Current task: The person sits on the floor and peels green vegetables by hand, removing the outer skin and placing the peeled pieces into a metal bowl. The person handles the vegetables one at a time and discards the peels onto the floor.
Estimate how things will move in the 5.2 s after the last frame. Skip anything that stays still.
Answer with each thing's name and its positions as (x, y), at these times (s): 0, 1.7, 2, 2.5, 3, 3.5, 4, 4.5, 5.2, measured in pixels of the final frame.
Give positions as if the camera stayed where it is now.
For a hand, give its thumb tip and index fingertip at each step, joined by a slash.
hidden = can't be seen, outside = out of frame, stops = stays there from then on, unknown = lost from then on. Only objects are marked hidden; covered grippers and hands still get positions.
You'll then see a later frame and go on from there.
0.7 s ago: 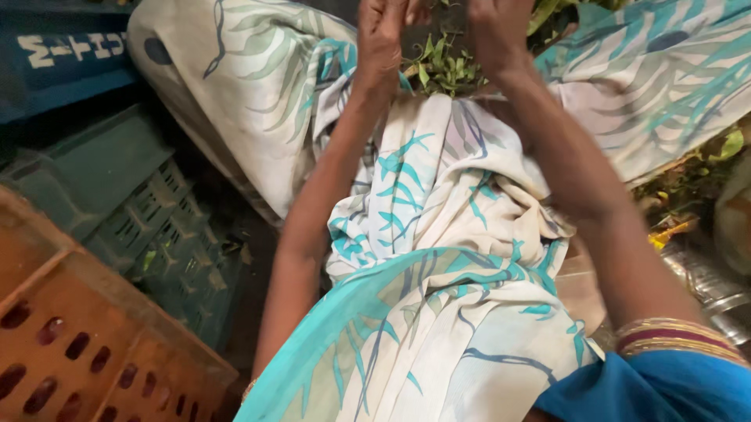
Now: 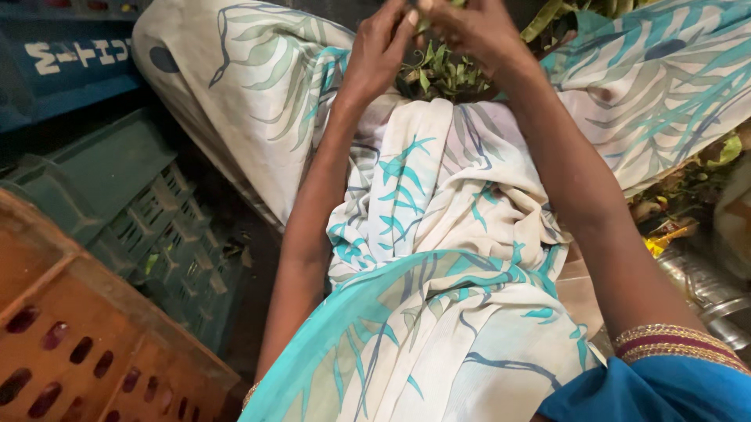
bunch of green bean pods: (444, 6) (470, 5) (448, 1) (436, 17) (448, 12) (460, 7) (471, 2) (457, 10) (458, 15)
left hand: (416, 18)/(415, 6) outside outside (412, 12)/(407, 15) (399, 10)/outside (413, 35)/(407, 35) outside (409, 19)/(409, 2) (401, 11)/(398, 17)
right hand: (439, 6)/(437, 12) outside outside (439, 21)/(435, 1) unknown

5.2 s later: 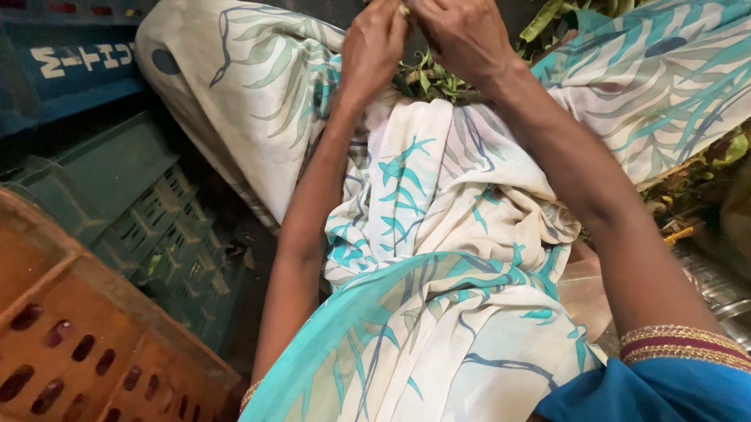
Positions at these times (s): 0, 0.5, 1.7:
bunch of green bean pods: (455, 9) (455, 12) outside
left hand: (398, 8)/(395, 13) (419, 17)/outside outside
right hand: (432, 30)/(422, 13) outside outside

